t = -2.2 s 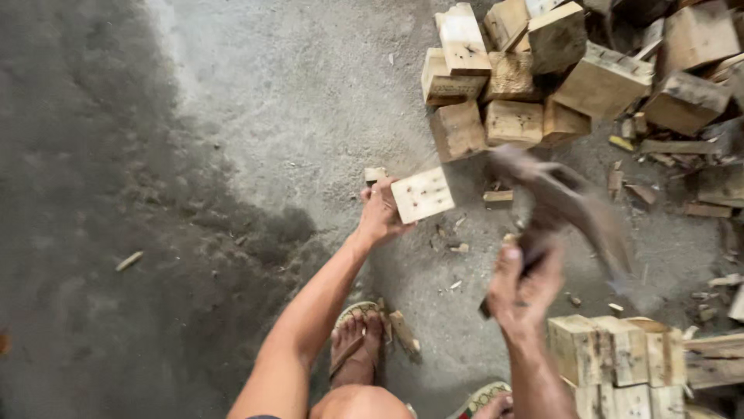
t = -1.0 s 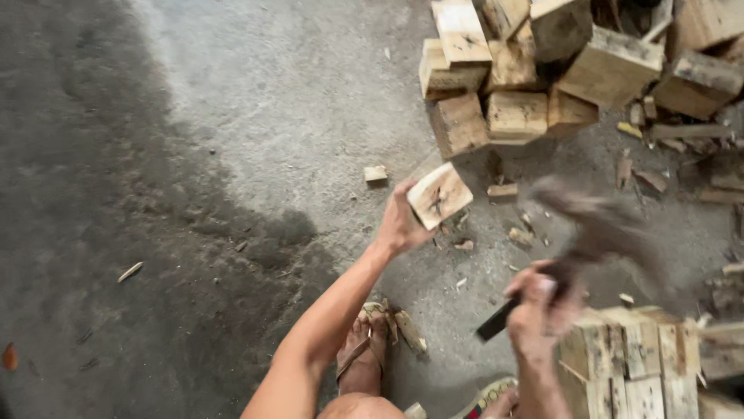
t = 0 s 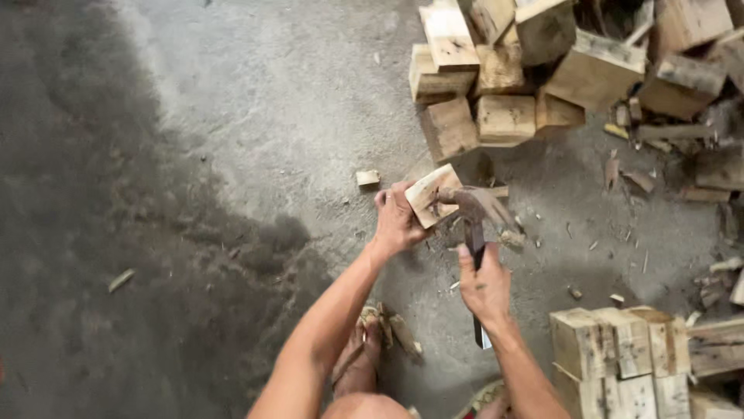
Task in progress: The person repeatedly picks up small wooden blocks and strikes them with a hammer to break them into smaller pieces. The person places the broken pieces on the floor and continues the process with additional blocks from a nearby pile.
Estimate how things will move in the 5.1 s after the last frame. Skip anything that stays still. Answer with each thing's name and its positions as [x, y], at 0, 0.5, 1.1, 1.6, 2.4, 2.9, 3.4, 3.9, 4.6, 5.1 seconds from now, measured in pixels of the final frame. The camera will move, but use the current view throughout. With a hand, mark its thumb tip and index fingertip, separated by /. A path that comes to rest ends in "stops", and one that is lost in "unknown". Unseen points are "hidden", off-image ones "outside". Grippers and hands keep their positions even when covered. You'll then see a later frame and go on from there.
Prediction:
claw hammer: [474, 233] [462, 305] [549, 385] [549, 385] [517, 365] [444, 318] [446, 324] [451, 330] [496, 386] outside
wooden block with dark knot: [435, 196] [433, 200] [495, 339] [520, 376] [549, 359] stops
pale wooden block with nail holes: [506, 120] [506, 120] [506, 120] [506, 120] [506, 120] [506, 120] [506, 120] [497, 128] [363, 344] [503, 255]
long wood scrap: [403, 335] [403, 335] [403, 335] [403, 335] [403, 335] [403, 335] [403, 335] [403, 335] [403, 335] [497, 306]
left hand: [436, 228]/[417, 184] [422, 209]/[406, 183] [445, 350]/[468, 325] [445, 359]/[488, 330] [436, 336]/[460, 319] [447, 256]/[457, 235] [420, 193]/[431, 160] [461, 160]/[473, 99] [325, 335]/[380, 331] [458, 277]/[505, 248]
right hand: [462, 256]/[476, 259] [459, 336]/[474, 325] [475, 399]/[516, 329] [479, 389]/[528, 362] [474, 403]/[511, 397] [428, 380]/[438, 352] [418, 372]/[433, 342] [421, 348]/[422, 343] [479, 417]/[494, 417] outside

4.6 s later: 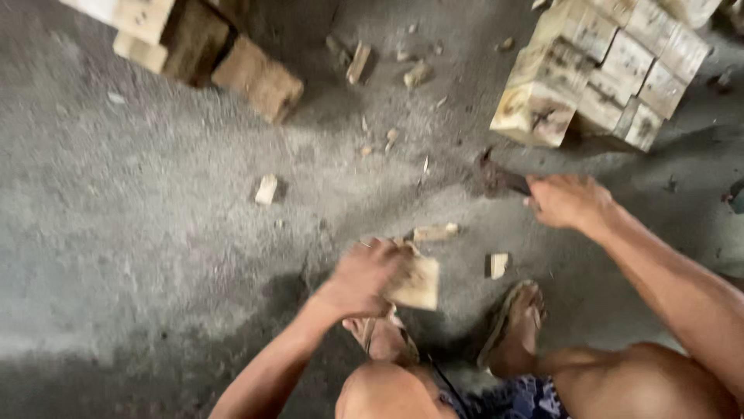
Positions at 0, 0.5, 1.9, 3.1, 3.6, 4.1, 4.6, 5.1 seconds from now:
claw hammer: [517, 184] [548, 191] [465, 276] [404, 199] [495, 4] outside [366, 53] [480, 147]
pale wooden block with nail holes: [409, 280] [417, 93] [304, 184] [303, 182] [292, 175] [295, 173] stops
long wood scrap: [436, 233] [456, 121] outside stops
left hand: [383, 298]/[409, 248] [408, 145]/[409, 81] [325, 200]/[266, 182] [317, 211]/[260, 177] [312, 205]/[251, 169] [307, 207]/[251, 162] [309, 208]/[250, 163] [316, 204]/[261, 161]
right hand: [528, 203]/[537, 188] [550, 204]/[558, 197] [469, 286]/[461, 273] [381, 215]/[377, 207] [437, 14]/[430, 47] outside/[394, 18] [339, 82]/[346, 75] [441, 159]/[453, 142]

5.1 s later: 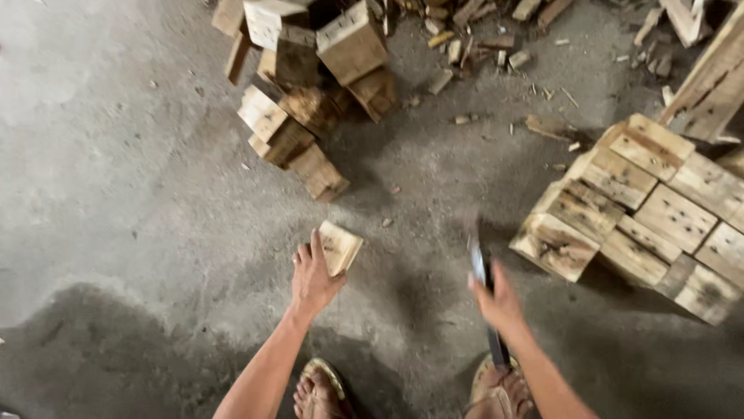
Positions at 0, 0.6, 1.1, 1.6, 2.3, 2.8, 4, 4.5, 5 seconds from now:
claw hammer: [480, 268] [509, 333] [474, 276] [491, 283] [537, 311] [576, 318] [483, 356] [511, 380] [511, 380]
pale wooden block with nail holes: [338, 248] [438, 237] [440, 238] [441, 239] [443, 232] [448, 244] [434, 245] [505, 313] [584, 333]
left hand: [347, 277]/[316, 232] [443, 262]/[412, 216] [451, 261]/[419, 221] [453, 261]/[421, 221] [436, 258]/[429, 197] [439, 268]/[424, 230] [400, 232]/[433, 247] [492, 349]/[483, 297] [505, 366]/[522, 351]
right hand: [471, 271]/[493, 259] [513, 334]/[518, 336] [497, 285]/[516, 280] [508, 289]/[531, 282] [543, 321]/[544, 327] [545, 287]/[558, 281] [479, 359]/[489, 366] [522, 364]/[532, 326] [567, 359]/[626, 335]

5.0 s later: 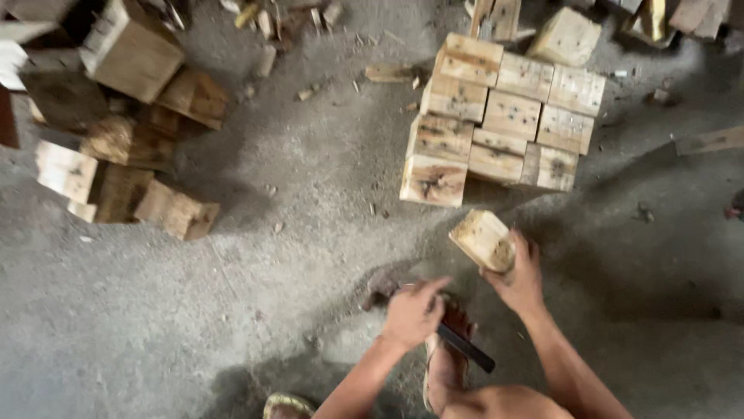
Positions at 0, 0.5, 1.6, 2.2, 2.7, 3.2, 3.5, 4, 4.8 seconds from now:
claw hammer: [436, 326] [436, 326] [436, 326] [401, 312] [374, 302] [372, 331] [345, 324] [285, 280] [317, 267]
pale wooden block with nail holes: [484, 241] [485, 196] [478, 194] stops
wooden block with grey-stained ends: [133, 52] [133, 52] [133, 52] [121, 28] [272, 174] [324, 217] [328, 213] [331, 209] [331, 204]
brown wooden block: [177, 211] [177, 211] [198, 178] [206, 181] stops
left hand: [437, 302]/[445, 281] [368, 271]/[369, 253] [230, 185]/[167, 160] [160, 71]/outside [307, 204]/[251, 163] [342, 240]/[290, 210] [354, 231]/[299, 219] [358, 226]/[304, 216] [360, 224]/[307, 213]
right hand: [485, 268]/[517, 225] [487, 219]/[495, 201] [396, 294]/[401, 262] unknown

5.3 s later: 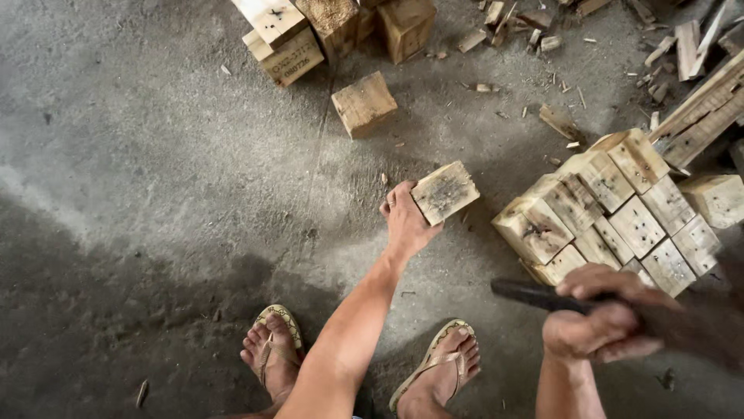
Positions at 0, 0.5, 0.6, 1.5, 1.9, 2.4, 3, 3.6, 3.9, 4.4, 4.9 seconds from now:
claw hammer: [616, 308] [611, 264] [528, 239] [523, 225] [500, 222] [507, 217] [519, 259] [603, 297] [494, 245] [497, 249] [450, 329]
wooden block with grey-stained ends: [445, 192] [445, 194] [446, 193] [450, 203] [450, 199] [446, 195] [443, 204] [448, 218] stops
left hand: [439, 223]/[412, 183] [441, 222]/[413, 182] [441, 224]/[413, 182] [438, 230]/[420, 187] [436, 221]/[418, 180] [437, 225]/[415, 181] [457, 262]/[418, 224] [434, 238]/[429, 189] [433, 239]/[426, 194] [430, 237]/[425, 194] [436, 219]/[428, 198]
right hand: [579, 285]/[580, 268] [535, 255]/[533, 251] [489, 244]/[496, 246] [502, 247]/[510, 246] [488, 227]/[503, 231] [489, 228]/[500, 231] [502, 266]/[501, 278] [556, 294]/[555, 289] [489, 259]/[507, 258] [484, 254]/[498, 258] [442, 330]/[443, 340]

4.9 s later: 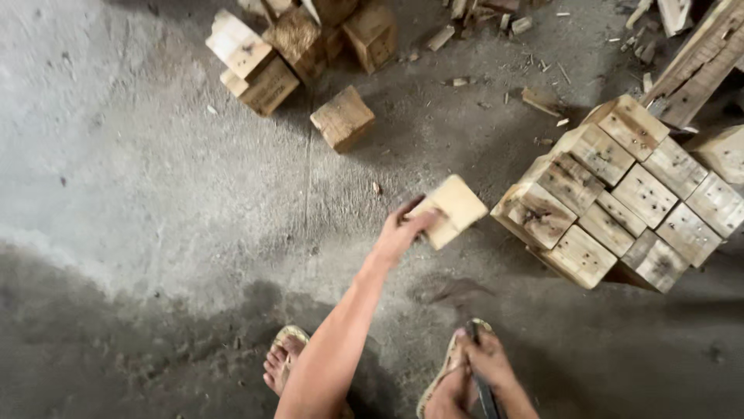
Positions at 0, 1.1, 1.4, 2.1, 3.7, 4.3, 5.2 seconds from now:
claw hammer: [468, 326] [476, 349] [476, 349] [476, 349] [476, 349] [476, 349] [455, 321]
wooden block with grey-stained ends: [449, 211] [538, 292] [539, 300] [611, 301] hidden hidden [626, 300]
wooden block with dark sides: hidden hidden hidden hidden outside [363, 68] [415, 164]
left hand: [433, 217]/[424, 197] [523, 300]/[515, 261] [523, 312]/[519, 271] [502, 262]/[493, 220] outside [337, 77]/[345, 49] [412, 201]/[388, 155]
right hand: [462, 328]/[465, 338] [540, 307]/[538, 303] [549, 319]/[553, 309] [630, 300]/[621, 302] unknown

